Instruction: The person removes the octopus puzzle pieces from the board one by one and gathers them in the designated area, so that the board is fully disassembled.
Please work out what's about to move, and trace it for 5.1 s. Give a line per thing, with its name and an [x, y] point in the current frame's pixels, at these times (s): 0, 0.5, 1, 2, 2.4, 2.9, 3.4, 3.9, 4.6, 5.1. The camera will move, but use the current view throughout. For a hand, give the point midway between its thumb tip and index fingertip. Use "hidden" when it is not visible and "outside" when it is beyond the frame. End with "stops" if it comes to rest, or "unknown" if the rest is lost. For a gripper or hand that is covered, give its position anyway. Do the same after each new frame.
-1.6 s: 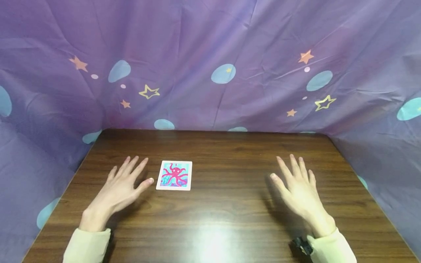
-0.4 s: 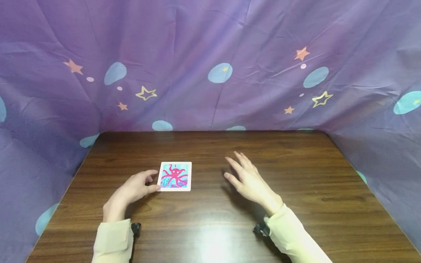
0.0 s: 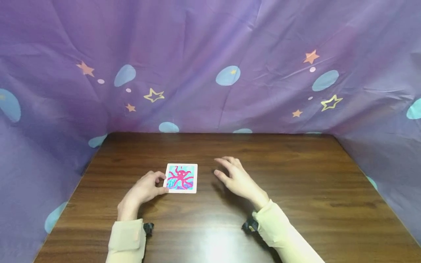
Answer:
right hand: [221, 164] [194, 161] [183, 165] [181, 169] [183, 168] [182, 169] [182, 169] [180, 169] stops

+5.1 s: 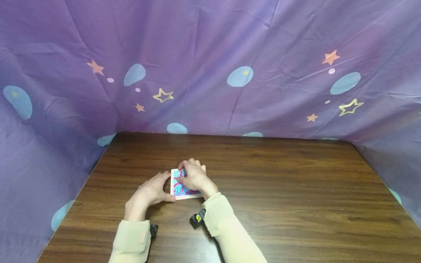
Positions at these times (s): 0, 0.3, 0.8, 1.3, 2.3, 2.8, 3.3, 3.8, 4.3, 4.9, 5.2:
light blue and pink corner puzzle piece: [177, 174] [177, 173] [179, 172] [180, 168] [222, 155] [245, 155] [250, 161] [247, 167] stops
right hand: [185, 174] [185, 174] [185, 174] [188, 166] [229, 153] [252, 153] [257, 159] [253, 163] [254, 159] [259, 152] [240, 155]

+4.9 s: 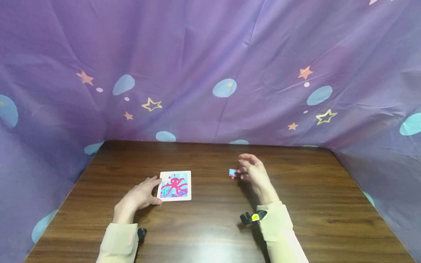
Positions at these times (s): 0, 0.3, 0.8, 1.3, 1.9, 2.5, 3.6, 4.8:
light blue and pink edge puzzle piece with side tabs: [175, 177] [175, 177] [175, 177] [175, 177] [175, 177] [175, 175] [175, 175] [183, 165]
right hand: [244, 158] [226, 161] [201, 174] [183, 169] [179, 177] [179, 178] [178, 176] [191, 166]

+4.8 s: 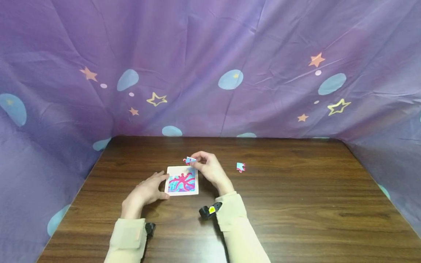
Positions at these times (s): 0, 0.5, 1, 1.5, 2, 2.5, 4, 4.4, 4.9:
light blue and pink edge puzzle piece with side tabs: [190, 161] [216, 152] [250, 150] [264, 155] [262, 166] stops
right hand: [198, 161] [223, 152] [257, 147] [272, 152] [269, 162] [268, 163] [268, 159] [270, 155] [259, 155]

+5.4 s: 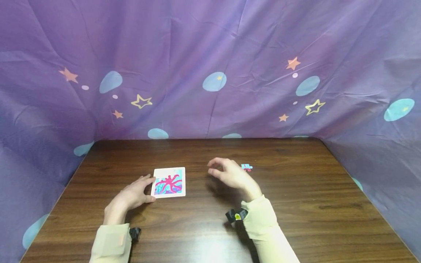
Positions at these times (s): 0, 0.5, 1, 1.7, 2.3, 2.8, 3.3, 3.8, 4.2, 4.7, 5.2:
light blue and pink corner puzzle piece: [178, 173] [178, 173] [178, 173] [180, 173] [179, 172] [181, 172] [180, 169] [183, 160] [202, 156] [232, 150] [257, 154]
right hand: [215, 168] [193, 172] [184, 173] [183, 174] [182, 174] [184, 171] [184, 166] [191, 158] [210, 152] [238, 146] [261, 150]

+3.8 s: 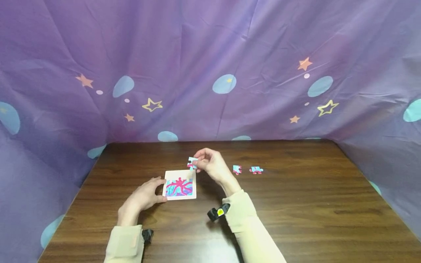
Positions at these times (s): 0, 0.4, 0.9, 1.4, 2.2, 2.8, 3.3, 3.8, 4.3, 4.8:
light blue and pink corner puzzle piece: [193, 162] [212, 158] [242, 152] [268, 157] [273, 169] stops
right hand: [201, 160] [219, 154] [248, 148] [272, 152] [278, 164] [280, 161] [280, 152] [270, 147] [250, 148] [220, 158]

